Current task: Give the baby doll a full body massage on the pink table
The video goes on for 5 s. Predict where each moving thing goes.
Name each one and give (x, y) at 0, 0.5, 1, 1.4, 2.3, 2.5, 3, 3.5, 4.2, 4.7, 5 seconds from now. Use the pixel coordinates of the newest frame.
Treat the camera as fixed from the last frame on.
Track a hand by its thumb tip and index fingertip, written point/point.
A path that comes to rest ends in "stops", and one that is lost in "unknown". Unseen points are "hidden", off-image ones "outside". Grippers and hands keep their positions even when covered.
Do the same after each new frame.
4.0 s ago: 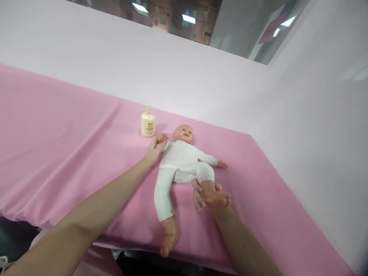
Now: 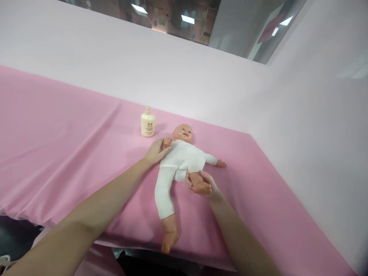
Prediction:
left hand: (170, 146)/(170, 143) (158, 135)/(156, 131) (165, 140)/(163, 137) (174, 155)/(177, 148) (162, 138)/(160, 136) (165, 140)/(162, 138) (173, 153)/(175, 147) (171, 148)/(171, 145) stops

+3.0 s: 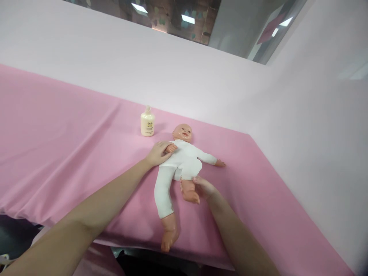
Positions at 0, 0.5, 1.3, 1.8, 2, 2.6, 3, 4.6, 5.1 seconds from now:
right hand: (192, 176)/(190, 191) (189, 185)/(180, 185) (189, 184)/(178, 182) (189, 183)/(181, 185) (187, 189)/(177, 182) (186, 191)/(175, 183) (185, 191)/(175, 184) (187, 202)/(184, 202) (186, 201)/(183, 199)

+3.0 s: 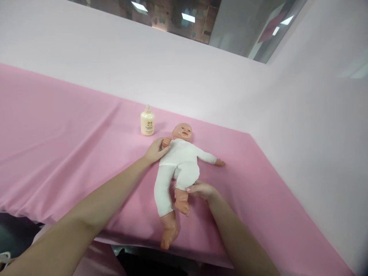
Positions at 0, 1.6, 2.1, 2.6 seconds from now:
right hand: (185, 190)/(175, 183) (186, 201)/(183, 201) (186, 200)/(183, 198) (187, 189)/(180, 187)

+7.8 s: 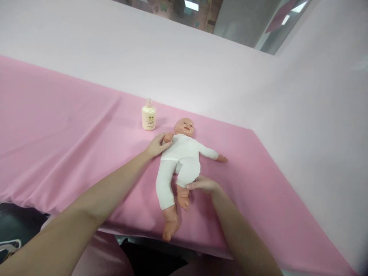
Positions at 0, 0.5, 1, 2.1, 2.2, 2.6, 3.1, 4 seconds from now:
right hand: (184, 188)/(178, 185) (184, 189)/(176, 188) (184, 190)/(176, 189) (184, 189)/(177, 188) (184, 189)/(177, 188) (185, 181)/(181, 178) (187, 177)/(183, 174) (185, 175)/(184, 170)

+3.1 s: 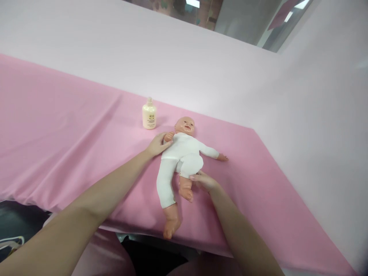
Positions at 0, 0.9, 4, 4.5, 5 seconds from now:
right hand: (187, 176)/(184, 173) (186, 174)/(185, 169) (188, 172)/(185, 168) (195, 158)/(196, 174) (187, 184)/(179, 183)

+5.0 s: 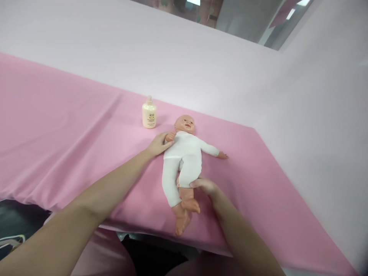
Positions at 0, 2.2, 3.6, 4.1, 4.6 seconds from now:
right hand: (187, 184)/(180, 182) (194, 174)/(184, 178) unknown

